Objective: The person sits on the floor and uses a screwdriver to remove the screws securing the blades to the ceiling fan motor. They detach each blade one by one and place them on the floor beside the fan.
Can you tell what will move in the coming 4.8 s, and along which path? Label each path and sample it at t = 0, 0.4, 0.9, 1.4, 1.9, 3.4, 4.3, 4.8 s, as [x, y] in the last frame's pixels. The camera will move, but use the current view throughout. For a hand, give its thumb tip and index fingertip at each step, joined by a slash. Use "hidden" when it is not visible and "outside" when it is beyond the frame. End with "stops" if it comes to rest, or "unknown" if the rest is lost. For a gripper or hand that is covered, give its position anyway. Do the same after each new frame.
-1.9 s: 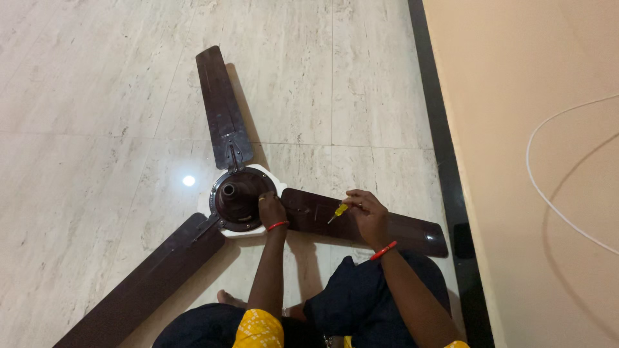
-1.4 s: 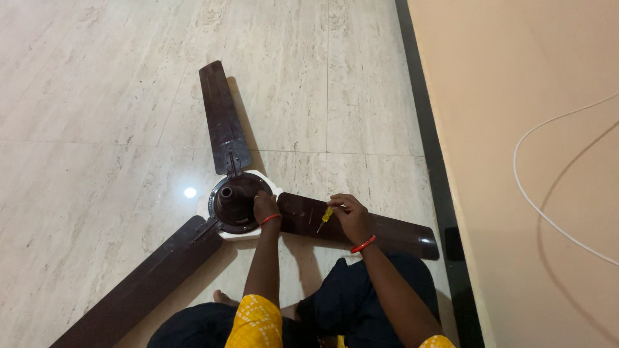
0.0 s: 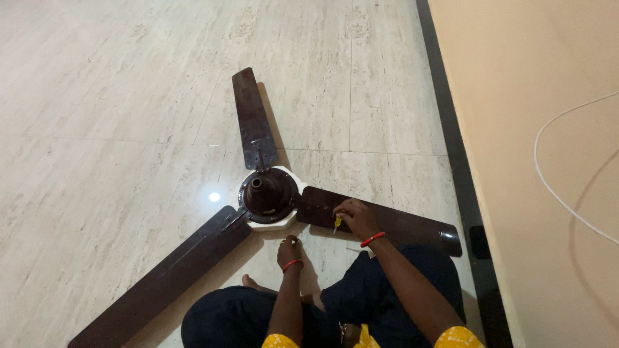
yellow-handled screwdriver: [338, 222] [336, 224] [335, 223] [333, 217] [345, 201] [342, 208] [364, 222] [363, 223]
brown fan blade: [379, 221] [379, 221] [379, 221] [376, 218] [338, 182] [389, 186] stops
left hand: [299, 236]/[296, 234] [299, 235]/[297, 235] [298, 238]/[285, 223] [312, 204]/[321, 190] [283, 185]/[283, 172] [387, 231]/[380, 223] [273, 186]/[249, 182] [280, 191]/[261, 184]
right hand: [339, 215]/[337, 212] [336, 214]/[335, 209] [336, 212]/[334, 208] [336, 206]/[336, 201] [361, 190]/[362, 187] [355, 192]/[353, 189] [366, 196]/[360, 192] [363, 197]/[357, 193]

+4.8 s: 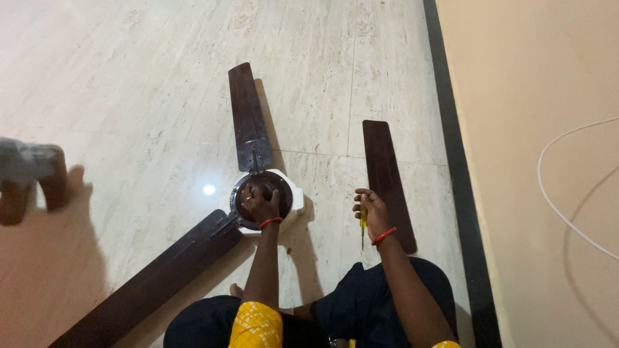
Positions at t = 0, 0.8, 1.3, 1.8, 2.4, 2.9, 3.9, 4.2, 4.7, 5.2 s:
yellow-handled screwdriver: [363, 222] [339, 212] [327, 207] [336, 230] [343, 262] hidden hidden hidden hidden [328, 241]
brown ceiling fan: [262, 199] [264, 199] [261, 199] [269, 205] [286, 209] [284, 211] [276, 206] [276, 206] [276, 206] [277, 217]
white foam base: [267, 203] [267, 203] [259, 203] [269, 209] [286, 214] [284, 214] [278, 210] [278, 210] [278, 210] [278, 222]
left hand: [278, 188]/[258, 182] [273, 210]/[251, 187] [269, 223]/[235, 212] [270, 226]/[240, 204] [287, 228]/[262, 216] [277, 229]/[257, 219] [286, 255]/[287, 254] [290, 250]/[292, 248] [306, 257]/[300, 258] [300, 263]/[269, 252]
right hand: [363, 196]/[356, 192] [339, 205]/[338, 202] [302, 221]/[287, 183] [305, 234]/[302, 197] [305, 250]/[320, 216] [317, 227]/[322, 222] [318, 236]/[318, 229] [317, 233]/[317, 226] [317, 229]/[318, 227] [315, 188]/[316, 194]

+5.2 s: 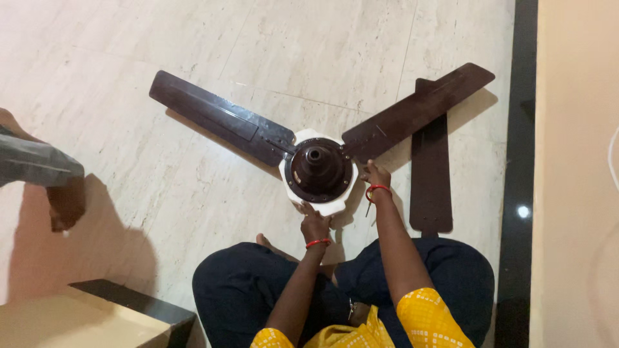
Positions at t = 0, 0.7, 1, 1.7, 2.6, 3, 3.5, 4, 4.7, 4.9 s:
yellow-handled screwdriver: [369, 203] [362, 204] [365, 214] [374, 196] [349, 227] [357, 232] [365, 203] [344, 173] [337, 174] [329, 175]
brown ceiling fan: [318, 169] [316, 159] [325, 161] [314, 161] [302, 165] [302, 171] [302, 162] [284, 156] stops
white foam base: [318, 174] [317, 164] [325, 165] [314, 165] [302, 170] [302, 174] [289, 164] stops
left hand: [333, 215]/[303, 200] [310, 204]/[290, 179] [324, 202]/[301, 173] [321, 202]/[282, 184] [290, 198]/[273, 188] [289, 199]/[269, 188] [305, 187]/[273, 160] [313, 179]/[307, 159] [314, 179]/[315, 166] [323, 179]/[328, 163]
right hand: [366, 146]/[364, 152] [358, 153]/[360, 163] [364, 166]/[367, 163] [378, 150]/[383, 152] [357, 183]/[354, 194] [357, 182]/[358, 192] [355, 193]/[357, 175] [345, 173]/[354, 166] [335, 174]/[342, 166] [333, 176]/[331, 162]

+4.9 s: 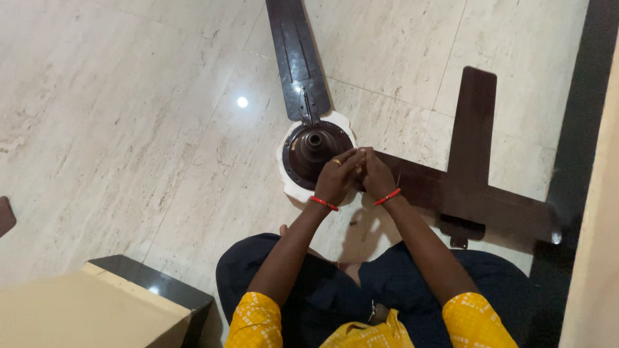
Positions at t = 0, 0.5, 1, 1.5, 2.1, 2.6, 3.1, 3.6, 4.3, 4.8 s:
left hand: [354, 171]/[361, 155] [359, 159]/[355, 148] [355, 162]/[356, 150] [357, 163]/[352, 153] [350, 163]/[355, 153] [361, 168]/[352, 155] [350, 168]/[359, 153] stops
right hand: [362, 166]/[361, 151] [359, 164]/[355, 150] [356, 164]/[356, 147] [355, 170]/[351, 147] [358, 164]/[352, 138] [356, 169]/[354, 137] [357, 166]/[364, 128] stops

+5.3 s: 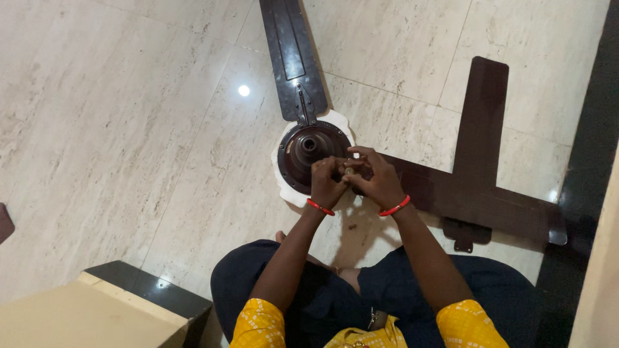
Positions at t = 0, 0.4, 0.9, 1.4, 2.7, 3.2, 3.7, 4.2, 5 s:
yellow-handled screwdriver: [347, 171] [350, 168] [352, 168] [351, 171] [353, 166] [351, 168] [370, 172] [435, 241] [400, 224]
small metal screw: hidden hidden hidden hidden hidden [344, 169] hidden hidden [340, 206]
left hand: [352, 175]/[345, 166] [349, 168]/[339, 150] [350, 171]/[343, 142] [352, 172]/[355, 157] [353, 171]/[347, 163] [343, 168]/[347, 157] [347, 173]/[347, 165] [357, 153]/[354, 150] [343, 198]/[342, 196]
right hand: [346, 178]/[353, 150] [356, 170]/[352, 161] [350, 173]/[350, 154] [358, 171]/[352, 160] [350, 169]/[354, 157] [356, 169]/[351, 159] [377, 174]/[374, 162] [444, 243]/[447, 234] [407, 218]/[407, 208]

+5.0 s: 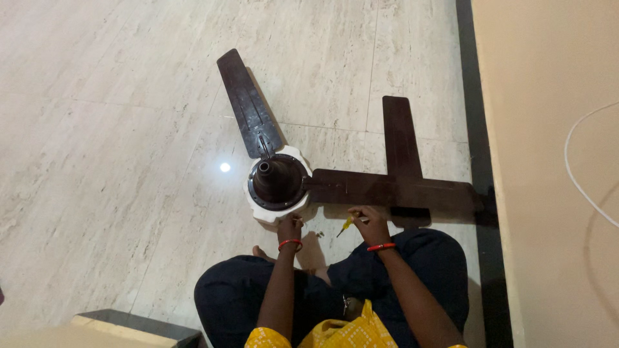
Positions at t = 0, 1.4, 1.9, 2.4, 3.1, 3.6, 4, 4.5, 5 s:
yellow-handled screwdriver: [347, 224] [339, 230] [339, 227] [322, 179] [314, 172] stops
small metal screw: [298, 221] [307, 225] [307, 225] [306, 232] stops
left hand: [301, 215]/[300, 214] [308, 228]/[308, 223] [306, 228]/[306, 222] [289, 188]/[289, 182] [295, 175]/[297, 164] [309, 183]/[315, 161] [309, 186]/[314, 170] [309, 184]/[312, 175] [313, 182]/[314, 172]
right hand: [352, 217]/[350, 210] [339, 224]/[337, 219] [341, 222]/[339, 214] [327, 181]/[329, 173] [320, 177]/[320, 168] [314, 184]/[314, 172] [312, 182]/[313, 174] [313, 179]/[311, 169] [314, 177]/[315, 166]

